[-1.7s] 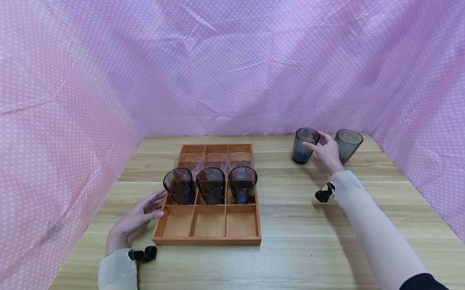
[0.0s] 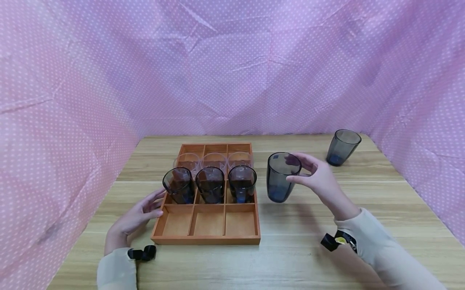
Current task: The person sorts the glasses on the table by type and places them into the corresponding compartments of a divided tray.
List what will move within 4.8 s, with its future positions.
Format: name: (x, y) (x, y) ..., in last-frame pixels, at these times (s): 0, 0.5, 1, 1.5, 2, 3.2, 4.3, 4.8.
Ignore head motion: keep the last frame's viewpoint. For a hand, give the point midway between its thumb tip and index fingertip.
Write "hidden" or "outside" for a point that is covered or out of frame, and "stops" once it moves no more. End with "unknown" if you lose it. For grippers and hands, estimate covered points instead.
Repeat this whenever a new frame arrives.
tall smoky gray glass: (282, 177) (269, 189) (245, 200) (212, 203) (184, 205) (172, 210) (170, 215) (171, 216)
right hand: (285, 166) (270, 179) (246, 191) (211, 193) (183, 194) (168, 203) (173, 209) (206, 195)

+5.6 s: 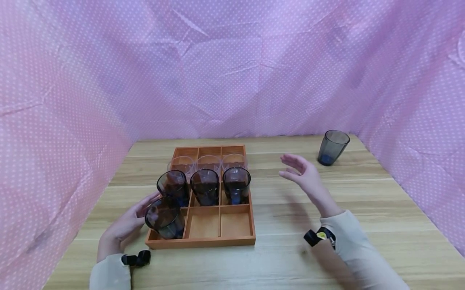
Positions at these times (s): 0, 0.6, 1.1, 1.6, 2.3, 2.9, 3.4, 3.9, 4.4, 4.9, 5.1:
tall smoky gray glass: (333, 147) (333, 147) (333, 147) (333, 147) (333, 148) (332, 148) (329, 150) (320, 152) (305, 154) (296, 160) (292, 164)
right hand: (280, 164) (315, 157) (333, 151) (346, 141) (341, 138) (338, 139) (336, 141) (327, 143) (312, 146) (302, 152) (298, 155)

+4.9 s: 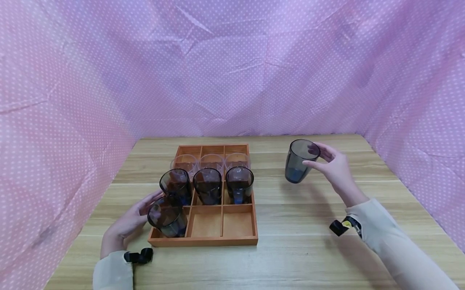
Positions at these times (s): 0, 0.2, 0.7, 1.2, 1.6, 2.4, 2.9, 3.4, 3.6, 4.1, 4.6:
tall smoky gray glass: (301, 161) (297, 165) (286, 177) (271, 190) (256, 196) (221, 202) (206, 210) (206, 214) (205, 215) (205, 217) hidden
right hand: (307, 152) (302, 156) (291, 167) (275, 181) (259, 188) (222, 193) (206, 201) (205, 207) (205, 209) (204, 213) unknown

